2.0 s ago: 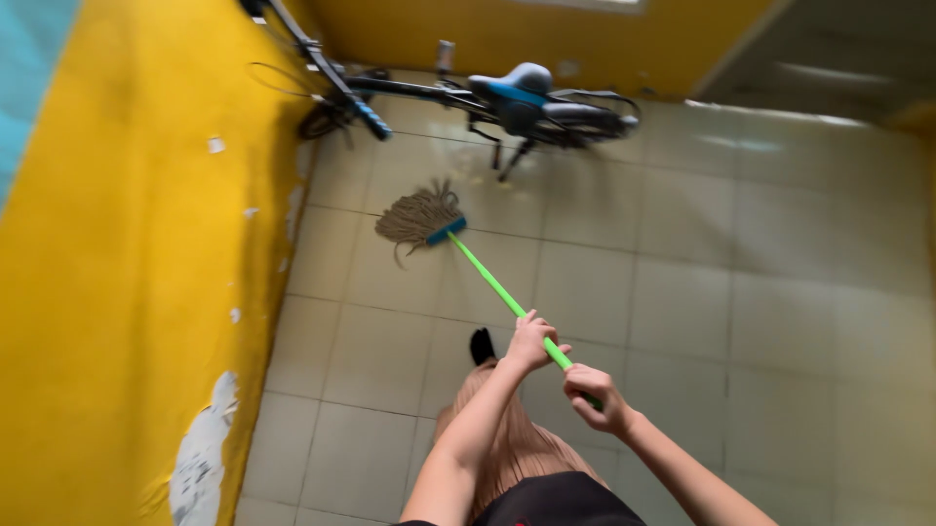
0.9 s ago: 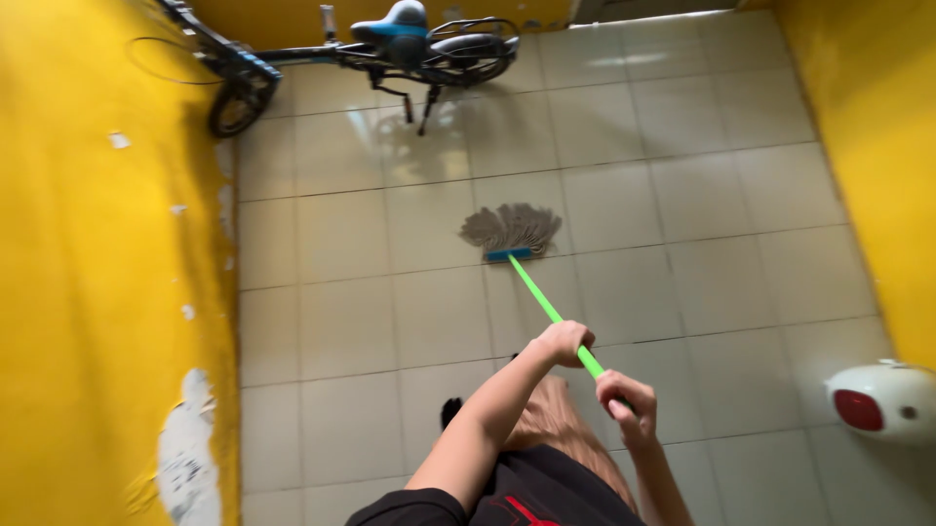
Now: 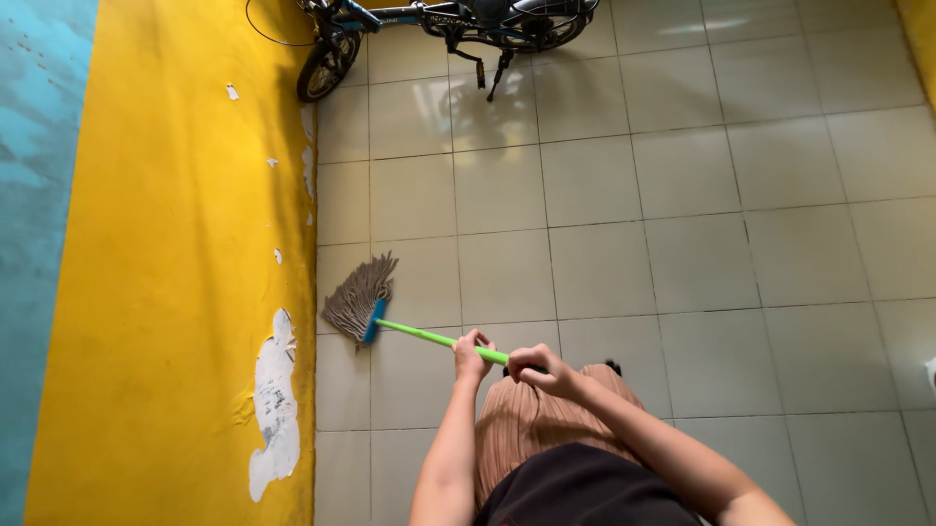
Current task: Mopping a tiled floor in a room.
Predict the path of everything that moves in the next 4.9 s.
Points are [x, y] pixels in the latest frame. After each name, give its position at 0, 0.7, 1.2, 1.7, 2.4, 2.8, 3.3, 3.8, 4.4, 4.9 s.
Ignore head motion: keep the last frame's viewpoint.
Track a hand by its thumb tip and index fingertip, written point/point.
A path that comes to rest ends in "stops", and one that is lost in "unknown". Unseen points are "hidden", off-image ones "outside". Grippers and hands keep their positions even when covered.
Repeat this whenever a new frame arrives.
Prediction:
string mop with green handle: [409, 330] [669, 305] [858, 360] [720, 382] outside outside outside outside outside outside
left hand: [492, 346]/[485, 344] [743, 371]/[737, 362] [871, 453]/[872, 441] [761, 451]/[756, 440] outside outside outside outside outside outside
right hand: [523, 373]/[520, 377] [840, 443]/[834, 450] outside outside outside outside outside outside outside outside

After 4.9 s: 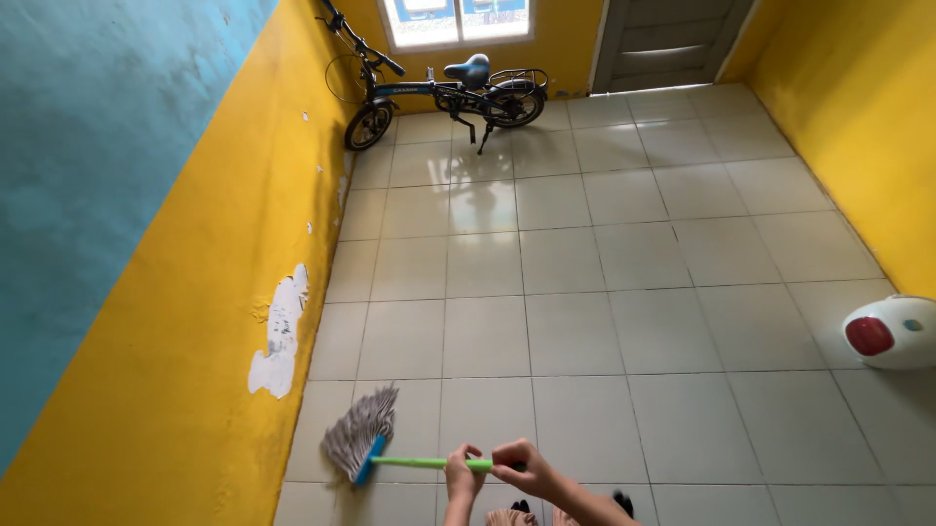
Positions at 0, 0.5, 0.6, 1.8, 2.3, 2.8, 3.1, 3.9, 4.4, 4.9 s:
string mop with green handle: [404, 462] [530, 458] [598, 459] outside outside outside outside outside outside outside
left hand: [482, 458]/[477, 455] [605, 482]/[604, 479] [674, 502]/[673, 500] outside outside outside outside outside outside outside
right hand: [493, 472]/[509, 475] outside outside outside outside outside outside outside outside outside

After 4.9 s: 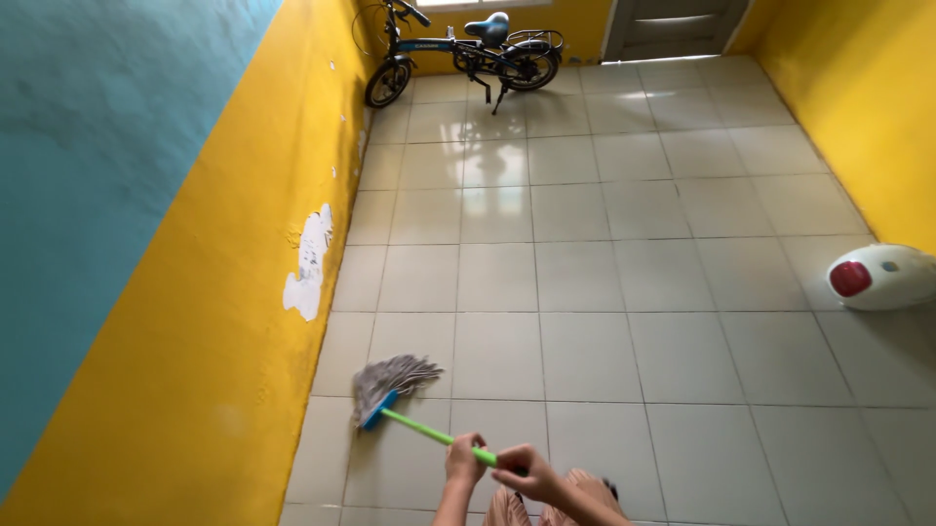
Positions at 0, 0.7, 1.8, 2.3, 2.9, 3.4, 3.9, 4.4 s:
string mop with green handle: [407, 422] [516, 332] [660, 238] [498, 205] [456, 191] [549, 138] [656, 126] [602, 112]
left hand: [484, 449]/[483, 447] [582, 357]/[582, 356] [697, 306]/[692, 303] [550, 246]/[545, 246] [506, 223]/[507, 220] [593, 176]/[594, 175] [677, 179]/[682, 176] [616, 165]/[620, 163]
right hand: [493, 474]/[509, 481] [610, 356]/[626, 357] [716, 278]/[717, 287] [556, 225]/[566, 228] [514, 196]/[529, 192] [601, 140]/[615, 140] [675, 149]/[679, 152] [623, 131]/[628, 135]

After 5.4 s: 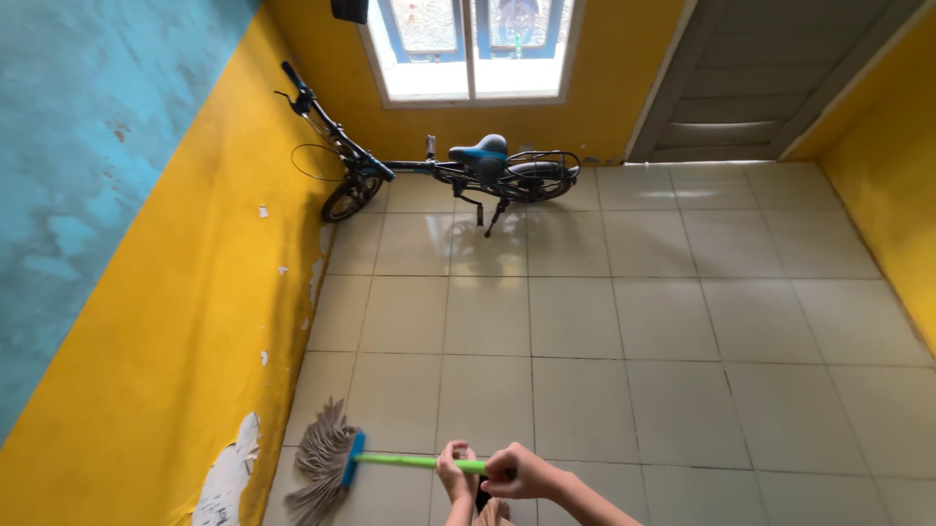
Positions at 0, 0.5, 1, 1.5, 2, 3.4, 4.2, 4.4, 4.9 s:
string mop with green handle: [389, 459] [562, 424] outside outside outside outside outside outside outside
left hand: [469, 448]/[465, 445] [632, 496]/[633, 490] outside outside outside outside outside outside outside
right hand: [489, 488]/[509, 481] outside outside outside outside outside outside outside unknown

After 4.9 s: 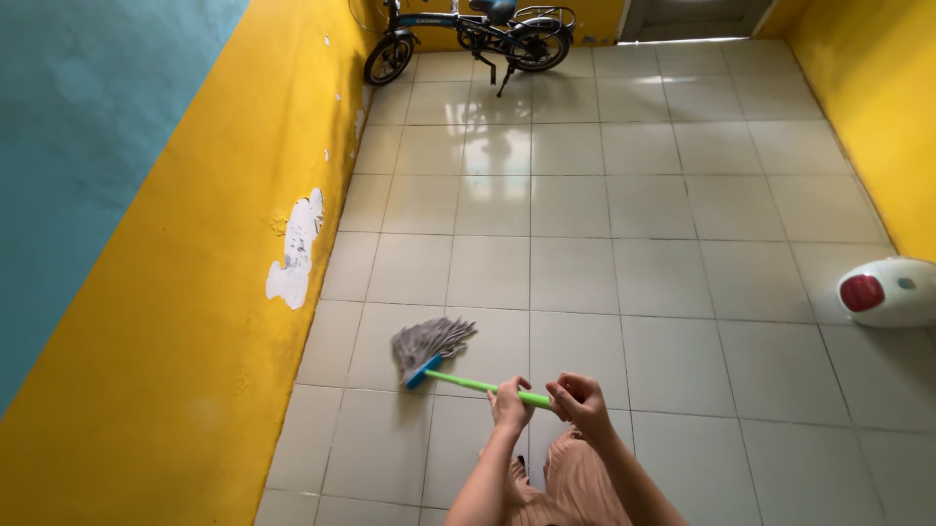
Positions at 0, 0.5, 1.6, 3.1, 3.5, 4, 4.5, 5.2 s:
string mop with green handle: [453, 380] [510, 446] outside outside outside [473, 501] [437, 355] [382, 252]
left hand: [533, 397]/[528, 389] [591, 469]/[591, 461] outside outside outside outside [494, 414]/[484, 416] [423, 301]/[419, 304]
right hand: [551, 386]/[559, 403] [623, 503]/[642, 518] outside outside outside outside [448, 454]/[469, 454] [367, 284]/[377, 295]

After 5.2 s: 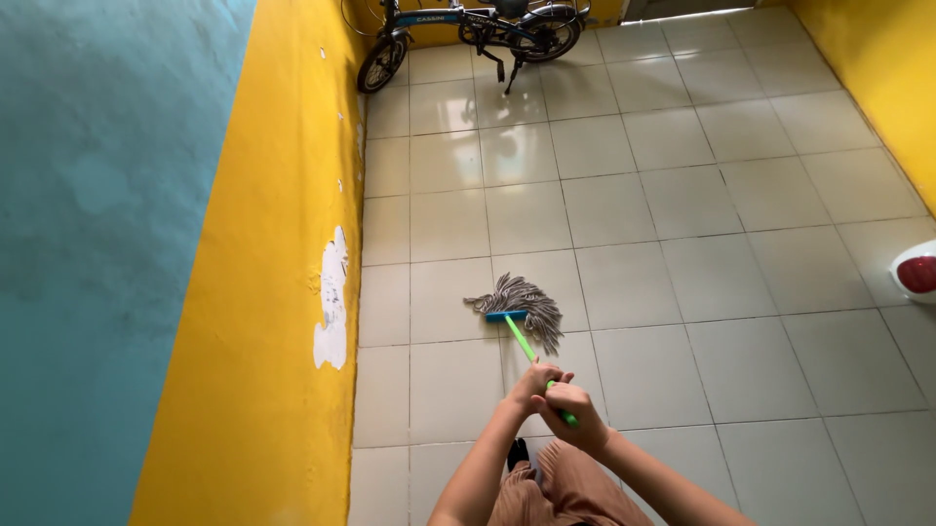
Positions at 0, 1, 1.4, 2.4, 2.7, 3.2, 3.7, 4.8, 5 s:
string mop with green handle: [519, 338] [519, 147] [521, 93] outside [518, 0] [547, 23] [585, 69] [462, 130] [477, 123]
left hand: [566, 382]/[560, 386] [550, 202]/[538, 211] [555, 146]/[544, 156] [551, 44]/[545, 53] [552, 52]/[544, 60] [586, 78]/[579, 80] [652, 106]/[637, 116] [521, 145]/[512, 156] [533, 138]/[524, 149]
right hand: [538, 399]/[555, 411] [522, 175]/[535, 182] [532, 119]/[543, 122] [536, 11]/[541, 12] [536, 14]/[541, 14] [574, 41]/[584, 40] [667, 63]/[663, 68] [536, 102]/[532, 102] [548, 97]/[544, 92]

